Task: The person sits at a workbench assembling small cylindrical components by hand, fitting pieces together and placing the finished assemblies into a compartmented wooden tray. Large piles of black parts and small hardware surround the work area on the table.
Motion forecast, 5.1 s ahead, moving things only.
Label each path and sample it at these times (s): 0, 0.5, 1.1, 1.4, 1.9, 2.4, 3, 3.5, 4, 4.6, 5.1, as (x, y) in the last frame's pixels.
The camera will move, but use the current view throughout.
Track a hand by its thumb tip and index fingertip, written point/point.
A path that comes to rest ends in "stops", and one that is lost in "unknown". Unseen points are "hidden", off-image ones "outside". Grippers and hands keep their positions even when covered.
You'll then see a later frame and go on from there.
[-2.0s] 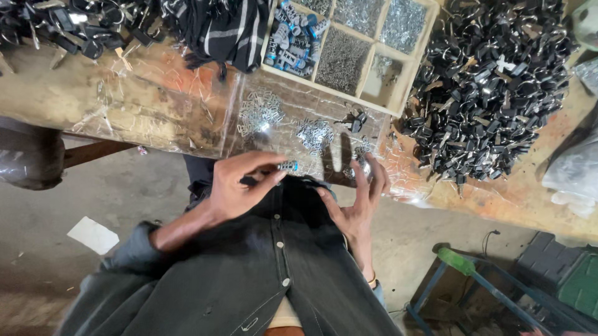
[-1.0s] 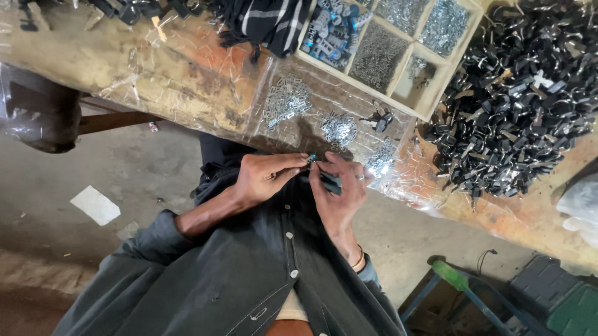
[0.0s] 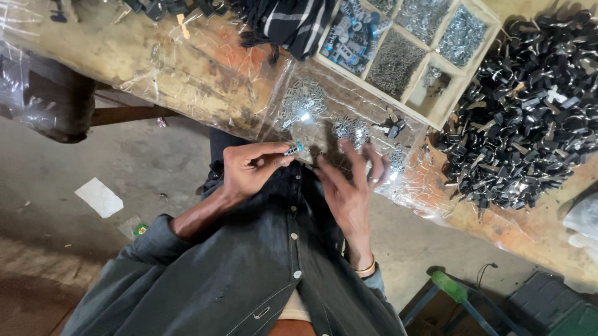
small metal lock cylinder with blue end: (293, 149) (304, 155) (317, 162) (321, 169) (313, 161) (315, 158) (302, 152) (300, 148) (305, 149) (290, 142) (315, 156)
left hand: (286, 157)/(286, 145) (296, 163)/(295, 150) (307, 171)/(308, 158) (310, 177)/(313, 169) (304, 167)/(305, 156) (305, 165)/(307, 153) (292, 159)/(293, 148) (290, 157)/(292, 145) (296, 159)/(295, 147) (281, 150)/(280, 138) (304, 164)/(308, 152)
right hand: (318, 174)/(321, 161) (328, 179)/(323, 168) (325, 171)/(334, 159) (325, 180)/(330, 172) (345, 187)/(343, 180) (325, 169)/(329, 164) (319, 148)/(321, 130) (322, 171)/(323, 152) (311, 157)/(322, 152) (307, 166)/(317, 149) (322, 167)/(329, 162)

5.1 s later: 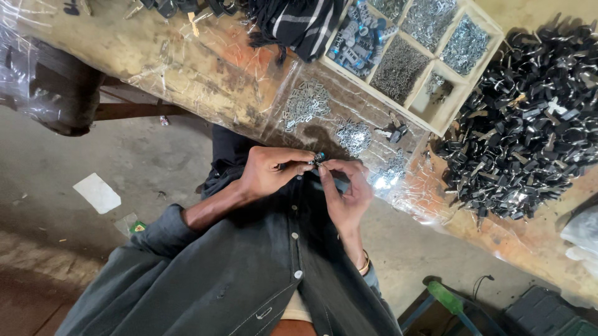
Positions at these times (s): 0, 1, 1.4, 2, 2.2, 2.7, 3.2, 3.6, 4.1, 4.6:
small metal lock cylinder with blue end: (317, 159) (312, 157) (314, 158) (324, 173) (326, 167) (330, 170) (324, 165) hidden hidden hidden
bunch of black-headed keys: (393, 132) (393, 132) (393, 132) (404, 146) (408, 151) (346, 174) (341, 169) hidden hidden hidden
bunch of black-headed keys: hidden hidden hidden hidden hidden hidden hidden hidden (444, 158) (414, 141)
left hand: (305, 166)/(310, 155) (302, 164)/(304, 151) (302, 167)/(306, 156) (321, 178)/(330, 167) (321, 167)/(330, 159) (324, 169)/(333, 162) (315, 167)/(324, 158) (316, 196)/(326, 175) (363, 76)/(366, 57) (391, 37)/(387, 25)
right hand: (323, 170)/(330, 164) (321, 175)/(328, 170) (316, 167)/(326, 163) (375, 142)/(387, 131) (396, 153)/(409, 151) (338, 174)/(344, 165) (329, 173)/(335, 164) (478, 139)/(498, 130) (452, 164)/(460, 169) (406, 133)/(414, 128)

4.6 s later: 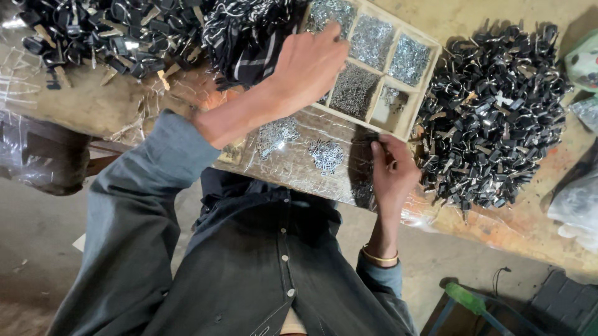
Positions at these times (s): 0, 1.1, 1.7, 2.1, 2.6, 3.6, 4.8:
bunch of black-headed keys: (381, 151) (367, 141) stops
small metal lock cylinder with blue end: hidden (351, 80) (351, 84) (348, 88) (352, 88) (347, 92) (347, 92)
left hand: (342, 63)/(336, 54) (342, 88)/(348, 73) (343, 92)/(347, 78) (343, 96)/(343, 82) stops
right hand: (376, 144)/(382, 138) (362, 94)/(366, 86) (367, 87)/(369, 81) (359, 88)/(359, 80) (365, 89)/(365, 81) (356, 92)/(354, 83) (355, 94)/(354, 86)

